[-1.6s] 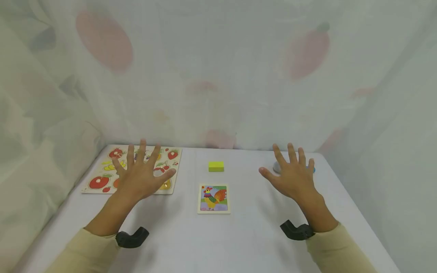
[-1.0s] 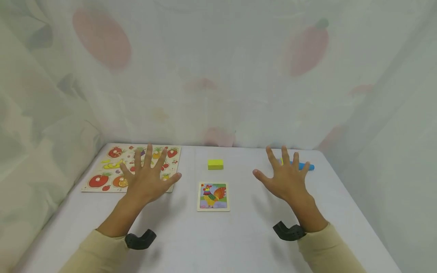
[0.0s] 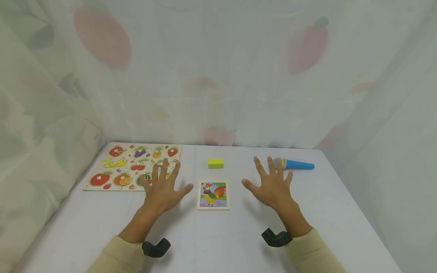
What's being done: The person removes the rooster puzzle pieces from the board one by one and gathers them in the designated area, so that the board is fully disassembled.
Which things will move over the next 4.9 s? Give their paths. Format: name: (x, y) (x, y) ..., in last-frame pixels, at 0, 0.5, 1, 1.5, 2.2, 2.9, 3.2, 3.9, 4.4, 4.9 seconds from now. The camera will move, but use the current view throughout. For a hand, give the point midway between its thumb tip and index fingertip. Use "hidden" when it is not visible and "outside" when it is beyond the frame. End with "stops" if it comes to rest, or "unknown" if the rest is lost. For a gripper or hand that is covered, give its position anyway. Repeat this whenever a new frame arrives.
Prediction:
left hand: (179, 174) (186, 180) (196, 189) (203, 197) (204, 200) stops

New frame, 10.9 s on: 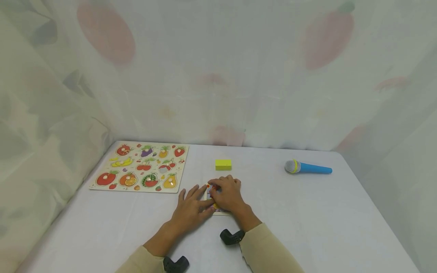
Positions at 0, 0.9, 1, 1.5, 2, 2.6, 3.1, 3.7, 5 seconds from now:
rooster head puzzle piece with red dot: (211, 187) (215, 181) (216, 180) (229, 176) (249, 177) (273, 184) (270, 189) (264, 188) (260, 183)
right hand: (204, 187) (212, 178) (213, 176) (226, 172) (246, 173) (270, 180) (268, 186) (262, 186) (259, 177)

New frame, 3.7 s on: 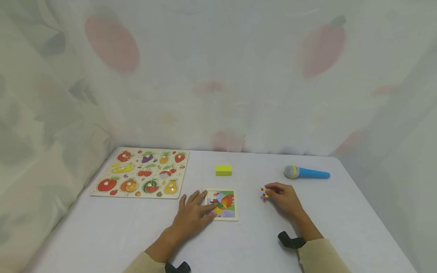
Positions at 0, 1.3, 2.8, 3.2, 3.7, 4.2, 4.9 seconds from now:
right hand: (262, 190) (259, 182) (220, 177) (213, 185) (210, 192) (208, 195) (207, 198)

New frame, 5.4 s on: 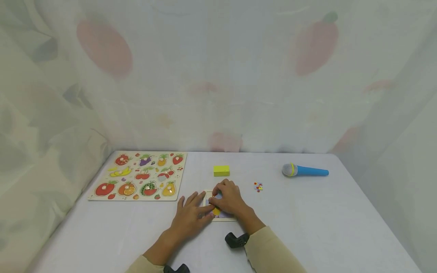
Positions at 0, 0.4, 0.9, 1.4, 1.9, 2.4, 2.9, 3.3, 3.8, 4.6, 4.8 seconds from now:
right hand: (206, 199) (206, 199) (207, 197) (206, 196) (207, 197) (208, 197) (207, 195) (208, 193) (207, 192) (210, 194) (211, 190)

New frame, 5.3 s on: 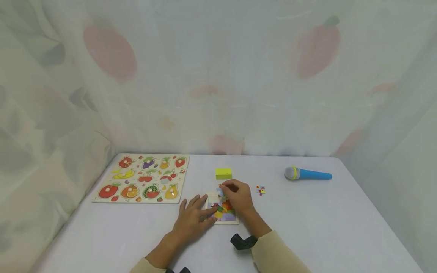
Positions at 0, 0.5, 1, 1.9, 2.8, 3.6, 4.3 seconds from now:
blue and green puzzle piece: (222, 191) (241, 186) (270, 186) (281, 191) stops
right hand: (217, 187) (239, 180) (269, 180) (279, 187) (282, 177) (257, 172) (231, 182)

